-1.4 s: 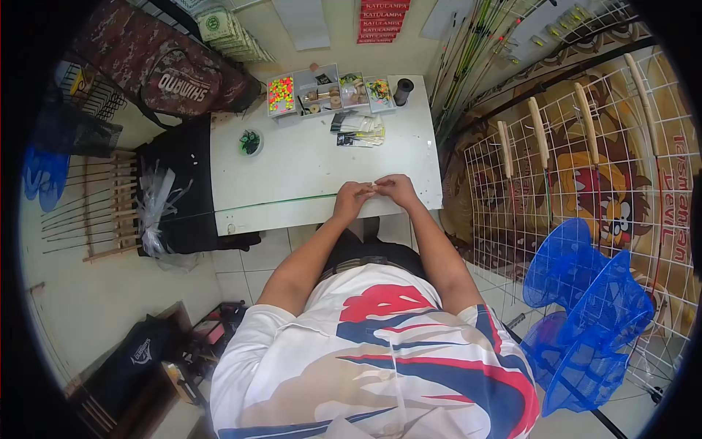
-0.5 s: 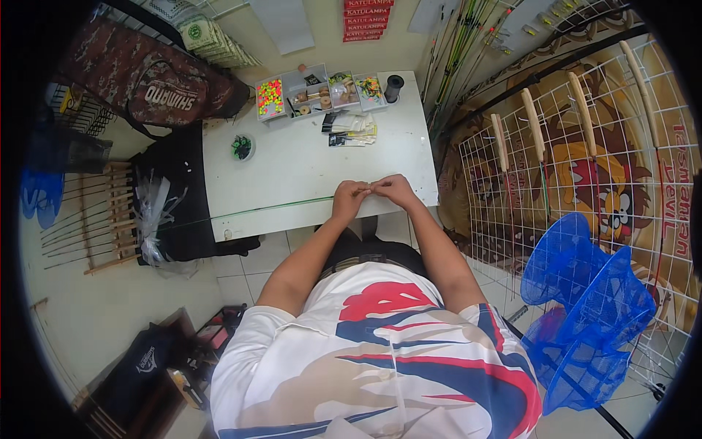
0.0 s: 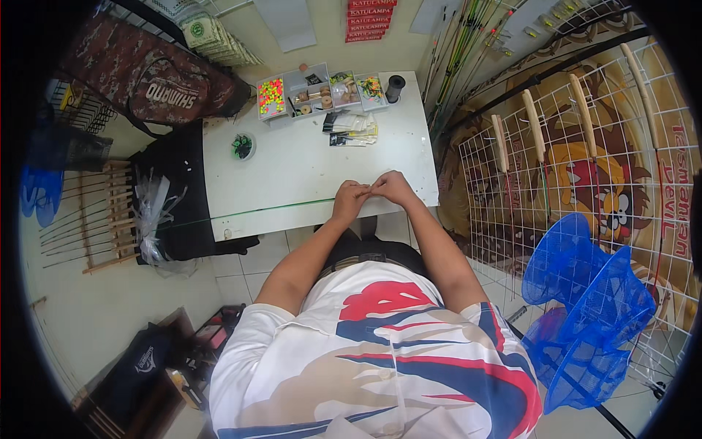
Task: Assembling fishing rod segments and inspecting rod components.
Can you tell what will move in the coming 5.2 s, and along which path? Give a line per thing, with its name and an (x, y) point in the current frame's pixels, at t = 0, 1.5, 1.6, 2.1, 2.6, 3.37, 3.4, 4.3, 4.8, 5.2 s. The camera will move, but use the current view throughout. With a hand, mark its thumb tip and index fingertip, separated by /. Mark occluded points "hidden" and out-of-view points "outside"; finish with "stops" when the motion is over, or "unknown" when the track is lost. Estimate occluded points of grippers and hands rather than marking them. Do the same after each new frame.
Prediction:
right hand: (373, 191)/(375, 189) (373, 191)/(377, 193) (376, 191)/(377, 192) (371, 195)/(371, 197) (380, 186)/(380, 195) (374, 185)/(377, 196) (374, 185)/(375, 195) (382, 183)/(385, 194) (381, 204)/(385, 203) (378, 198)/(376, 200)

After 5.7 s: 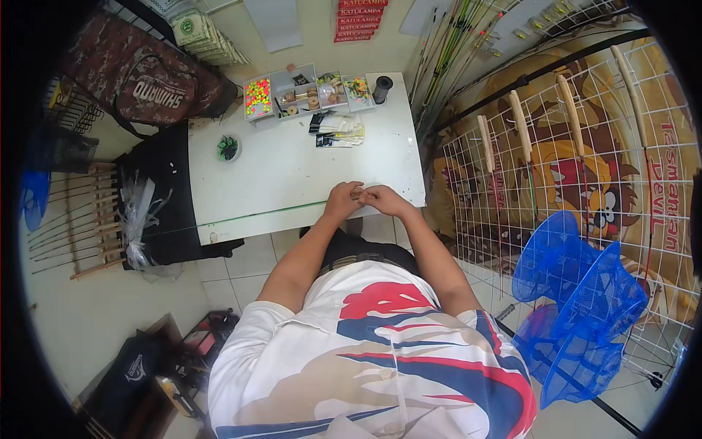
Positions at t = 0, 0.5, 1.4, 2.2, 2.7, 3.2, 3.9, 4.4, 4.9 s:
right hand: (362, 202)/(362, 203) (369, 202)/(373, 202) (379, 197)/(373, 194) (376, 198)/(370, 195) (375, 193)/(378, 191) (384, 192)/(388, 192) (387, 185)/(388, 188) (390, 185)/(391, 189) (398, 184)/(393, 183)

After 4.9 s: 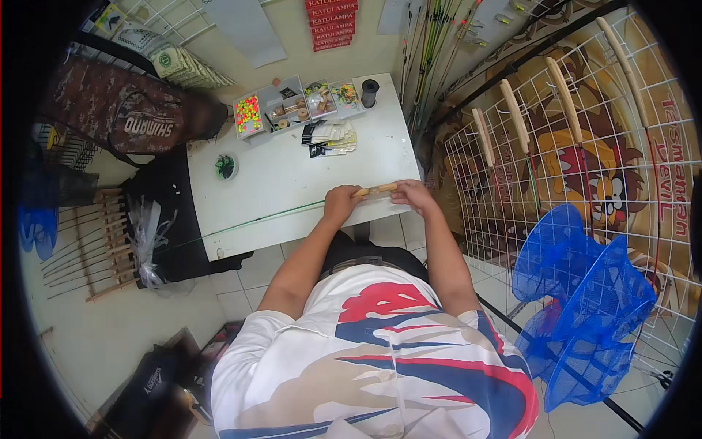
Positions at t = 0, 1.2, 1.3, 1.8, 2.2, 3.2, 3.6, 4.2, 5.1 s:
green fishing rod with wooden handle: (283, 213) (280, 208) (278, 211) (279, 208) (287, 200) (311, 199) (323, 197) (338, 190) (344, 185)
left hand: (367, 201)/(361, 192) (372, 203)/(368, 193) (371, 201)/(366, 191) (371, 202)/(364, 192) (338, 199)/(333, 194) (361, 203)/(358, 197) (335, 206)/(335, 202) (332, 202)/(329, 197) (354, 192)/(354, 187)
right hand: (397, 186)/(392, 186) (399, 194)/(391, 190) (401, 192)/(394, 187) (394, 181)/(388, 187) (418, 170)/(409, 183) (383, 185)/(378, 184) (395, 178)/(394, 176) (397, 172)/(393, 172) (398, 171)/(394, 169)

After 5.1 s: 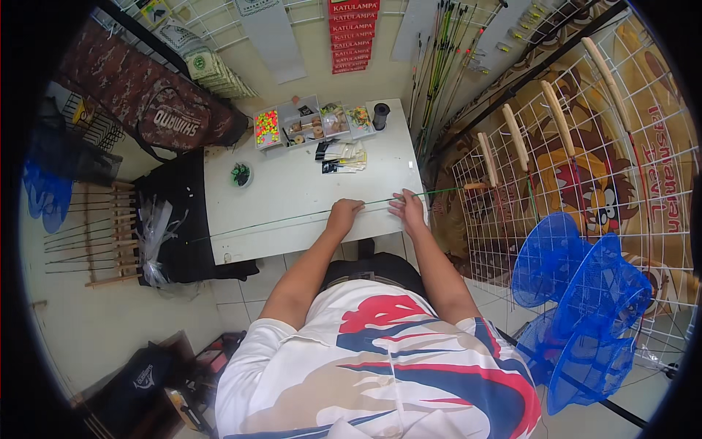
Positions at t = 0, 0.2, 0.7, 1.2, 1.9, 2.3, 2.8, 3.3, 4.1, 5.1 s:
left hand: (362, 208)/(362, 204) (363, 206)/(363, 203) (366, 208)/(366, 203) (330, 220)/(328, 215) (302, 237)/(300, 228) (274, 249)/(266, 230) (262, 250)/(255, 237) (213, 256)/(212, 246) (174, 256)/(170, 248) (178, 252)/(171, 243)
right hand: (404, 191)/(401, 190) (407, 189)/(402, 189) (406, 190)/(404, 190) (391, 197)/(387, 199) (347, 218)/(351, 220) (295, 240)/(294, 219) (271, 241)/(266, 222) (218, 239)/(216, 233) (177, 241)/(171, 233) (191, 227)/(189, 223)

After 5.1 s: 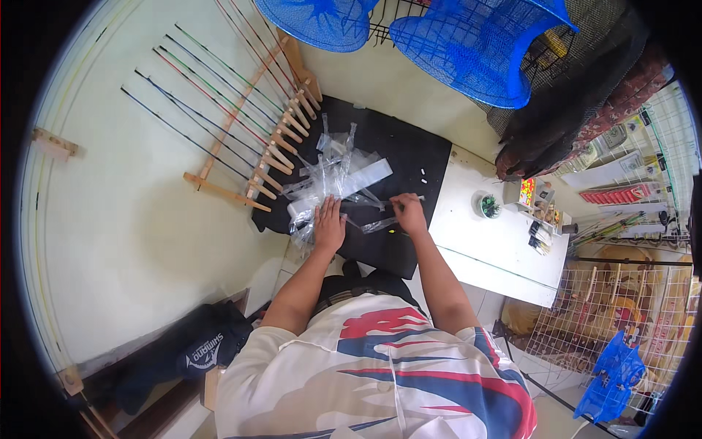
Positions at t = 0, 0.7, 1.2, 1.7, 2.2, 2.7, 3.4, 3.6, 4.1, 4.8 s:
long clear plastic sleeve: hidden hidden hidden hidden hidden hidden (427, 189) (425, 193) (440, 202) (450, 214)
left hand: (344, 216)/(339, 200) (347, 220)/(347, 205) (337, 212)/(337, 207) (340, 213)/(340, 208) (338, 210)/(338, 204) (340, 206)/(339, 200) (334, 204)/(333, 198) (324, 186)/(323, 179) (343, 204)/(340, 183) (377, 227)/(371, 215)
right hand: (394, 207)/(392, 201) (369, 213)/(369, 204) (415, 193)/(420, 189) (371, 210)/(371, 205) (384, 204)/(381, 187) (365, 222)/(367, 214) (435, 195)/(436, 200) (428, 198)/(427, 206) (441, 204)/(437, 216) (456, 224)/(454, 235)

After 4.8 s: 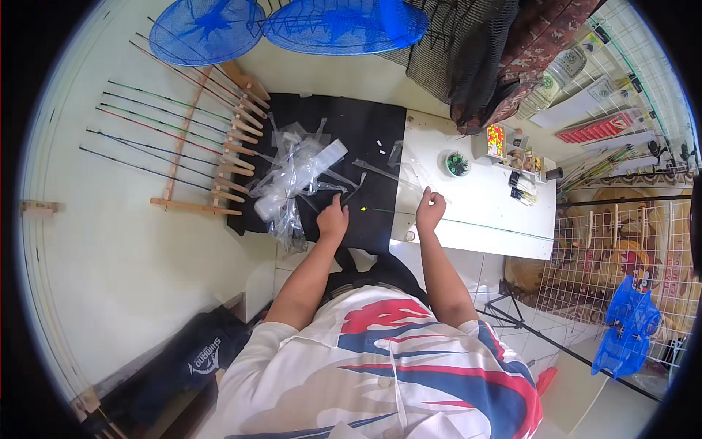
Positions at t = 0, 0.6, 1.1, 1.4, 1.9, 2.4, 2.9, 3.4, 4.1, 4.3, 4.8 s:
long clear plastic sleeve: (418, 181) (411, 183) (406, 201) (418, 210) (436, 215) (444, 214) (430, 216) (427, 225) (417, 228) (412, 225) (410, 228)
left hand: (347, 207)/(339, 198) (360, 183)/(337, 163) (405, 218)/(402, 213) (413, 228)/(408, 215) (419, 227)/(417, 222) (412, 220)/(402, 220) (403, 219)/(398, 203) (425, 231)/(423, 223) (372, 221)/(366, 221) (410, 220)/(406, 215) (409, 216)/(405, 206)
right hand: (427, 189)/(426, 201) (415, 193)/(419, 202) (416, 210)/(420, 224) (430, 217)/(437, 229) (451, 216)/(457, 223) (471, 210)/(470, 221) (433, 231)/(431, 229) (433, 233)/(431, 230) (424, 233)/(429, 230) (418, 233)/(419, 231) (420, 233)/(422, 232)

